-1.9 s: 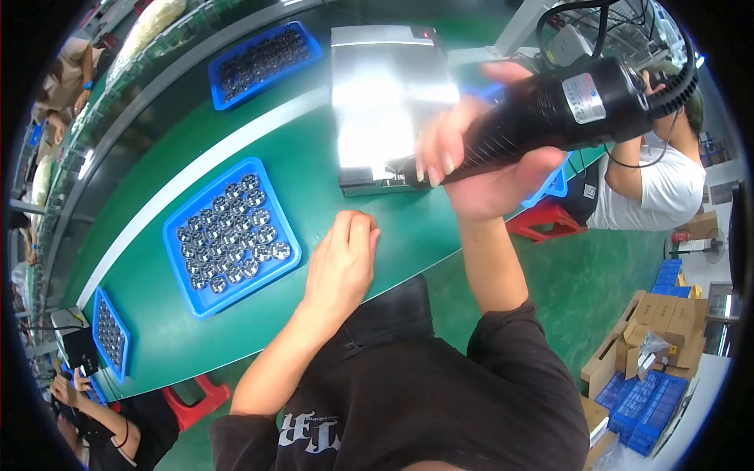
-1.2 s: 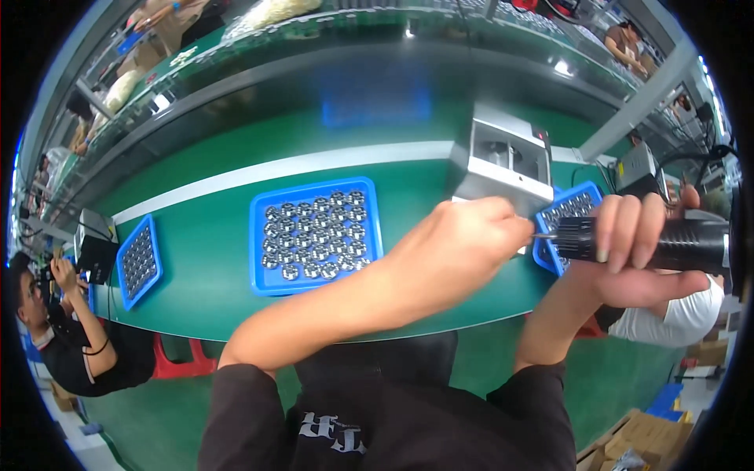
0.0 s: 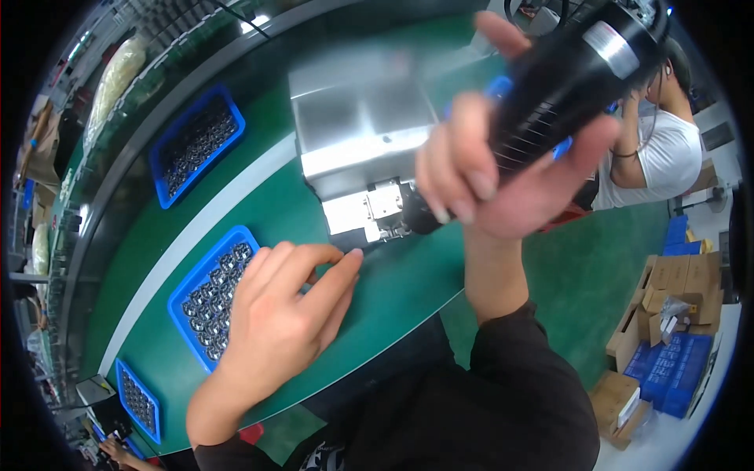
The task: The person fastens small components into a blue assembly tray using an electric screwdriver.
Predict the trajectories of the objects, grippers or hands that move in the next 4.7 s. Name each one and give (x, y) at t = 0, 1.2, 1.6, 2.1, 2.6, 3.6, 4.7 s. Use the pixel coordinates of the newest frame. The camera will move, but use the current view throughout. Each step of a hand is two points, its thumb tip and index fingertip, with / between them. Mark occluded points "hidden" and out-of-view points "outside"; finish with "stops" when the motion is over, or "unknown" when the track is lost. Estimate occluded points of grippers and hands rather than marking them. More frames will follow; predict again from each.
black electric screwdriver: (548, 106) (486, 58) (473, 52) (463, 55) (461, 57) (371, 37) (393, 55)
left hand: (341, 281)/(353, 257) (382, 230)/(381, 198) (381, 228)/(382, 194) (372, 230)/(370, 194) (369, 228)/(368, 192) (370, 224)/(367, 190) (363, 223)/(359, 186)
right hand: (626, 130)/(469, 6) (496, 81)/(415, 34) (513, 38)/(413, 18) (515, 32)/(395, 17) (527, 34)/(380, 23) (347, 21)/(319, 66) outside/(334, 19)

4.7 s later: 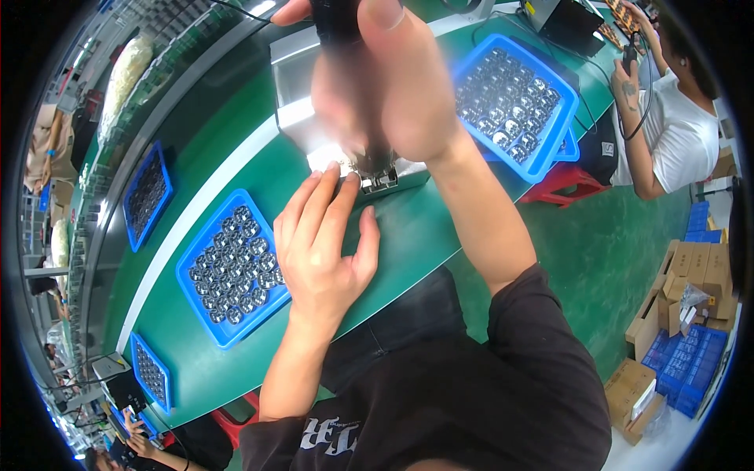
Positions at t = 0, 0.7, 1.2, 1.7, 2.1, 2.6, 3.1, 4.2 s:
black electric screwdriver: (351, 53) (359, 54) (368, 62) (348, 64) (410, 70) (285, 142) (271, 137) (256, 142)
left hand: (360, 213)/(352, 177) (357, 210)/(352, 175) (348, 215)/(340, 179) (374, 290)/(373, 276) (346, 318)/(343, 313) (307, 277)/(296, 269) (318, 301)/(317, 286) (317, 267)/(289, 233)
right hand: outside/(291, 21) outside/(295, 26) outside/(302, 20) (422, 88)/(313, 21) (449, 51)/(353, 48) (332, 144)/(239, 123) (297, 106)/(229, 83) (248, 195)/(234, 161)

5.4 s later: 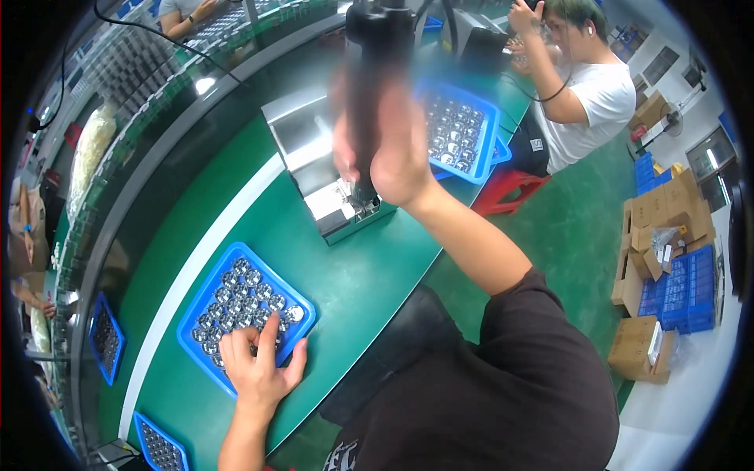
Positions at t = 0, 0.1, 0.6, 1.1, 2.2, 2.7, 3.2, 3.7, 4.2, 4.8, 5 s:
black electric screwdriver: (371, 94) (355, 102) (213, 225) (221, 234) (233, 249) (222, 280) (343, 162) (389, 89) (261, 192) (205, 259) (206, 257)
left hand: (297, 342)/(272, 316) (295, 342)/(271, 321) (294, 337)/(271, 317) (294, 337)/(269, 316) (302, 330)/(278, 317) (306, 337)/(276, 323) (307, 338)/(272, 308) (304, 348)/(271, 331) (293, 348)/(262, 328) stops
right hand: (401, 89)/(338, 98) (388, 90)/(326, 111) (237, 257)/(192, 241) (232, 267)/(204, 258) (251, 282)/(212, 265) (243, 321)/(209, 286) (432, 161)/(267, 124) (439, 76)/(348, 80) (332, 177)/(196, 162) (211, 292)/(187, 250) (216, 289)/(189, 254)

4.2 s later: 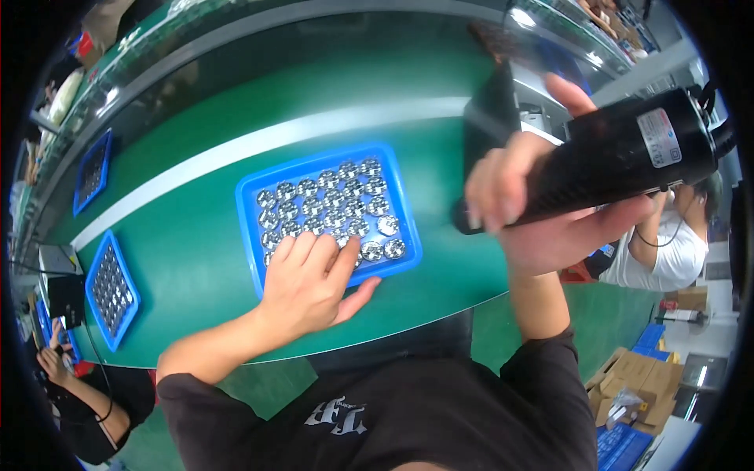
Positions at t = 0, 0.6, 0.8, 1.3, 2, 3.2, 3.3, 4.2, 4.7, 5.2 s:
black electric screwdriver: (601, 159) (449, 136) (443, 134) (427, 123) (429, 119) (619, 158) (617, 158) (443, 140) (422, 159) (414, 215)
left hand: (366, 279)/(355, 239) (372, 285)/(361, 231) (371, 283)/(355, 234) (370, 283)/(356, 233) (364, 283)/(354, 235) (372, 281)/(364, 234) (370, 281)/(361, 234) (365, 281)/(351, 235) (367, 283)/(348, 246) (371, 278)/(349, 258)
right hand: (659, 208)/(536, 68) (482, 177)/(375, 108) (480, 179)/(371, 112) (465, 173)/(367, 103) (467, 176)/(350, 130) (660, 175)/(593, 116) (660, 179)/(591, 116) (488, 170)/(361, 127) (455, 195)/(354, 150) (416, 264)/(359, 180)

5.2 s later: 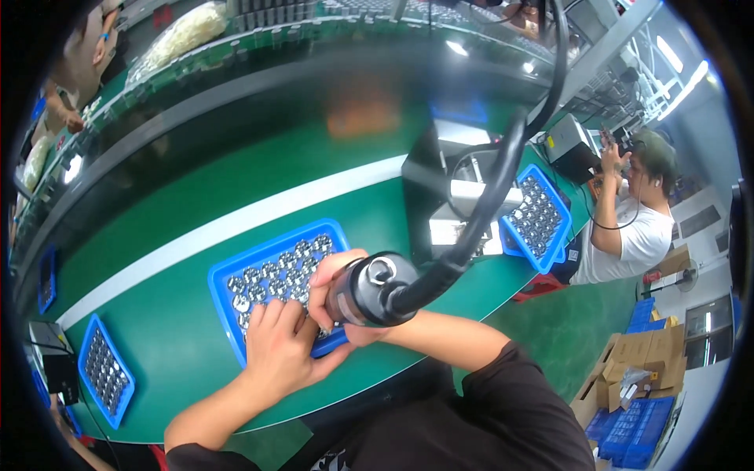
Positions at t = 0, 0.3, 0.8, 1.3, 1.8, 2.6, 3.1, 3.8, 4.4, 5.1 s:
black electric screwdriver: (365, 292) (354, 281) (597, 265) (571, 256) (535, 264) (544, 259) (542, 257) (591, 185) (559, 215) (469, 218)
left hand: (343, 344)/(320, 330) (340, 350)/(317, 326) (329, 350)/(314, 313) (330, 351)/(327, 308) (325, 357)/(321, 309) (344, 352)/(332, 307) (355, 347)/(343, 303) (370, 342)/(374, 331) (366, 339)/(359, 329) (362, 340)/(345, 329)
right hand: (373, 335)/(314, 266) (387, 322)/(301, 254) (623, 291)/(561, 237) (589, 280)/(519, 245) (555, 276)/(490, 269) (545, 284)/(510, 248) (546, 280)/(517, 242) (598, 209)/(567, 160) (586, 238)/(538, 155) (518, 235)/(424, 163)

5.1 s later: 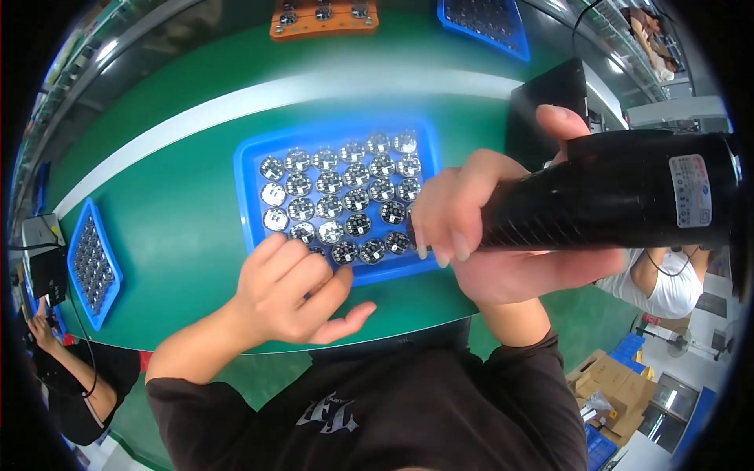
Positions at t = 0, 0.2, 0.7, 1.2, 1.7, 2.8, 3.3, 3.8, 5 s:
black electric screwdriver: (589, 200) (571, 194) (551, 214) (580, 176) (580, 162) (570, 180) (464, 176) (386, 182) (397, 218)
left hand: (357, 295)/(337, 277) (347, 290)/(309, 285) (298, 328)/(269, 242) (323, 334)/(312, 252) (288, 323)/(293, 204) (283, 314)/(275, 243) (296, 321)/(282, 263) (297, 320)/(282, 267) (300, 314)/(283, 268)
right hand: (642, 269)/(541, 77) (631, 261)/(535, 84) (636, 271)/(555, 81) (637, 251)/(557, 69) (636, 217)/(554, 61) (633, 237)/(536, 64) (586, 273)/(372, 45) (451, 264)/(292, 119) (442, 334)/(318, 122)

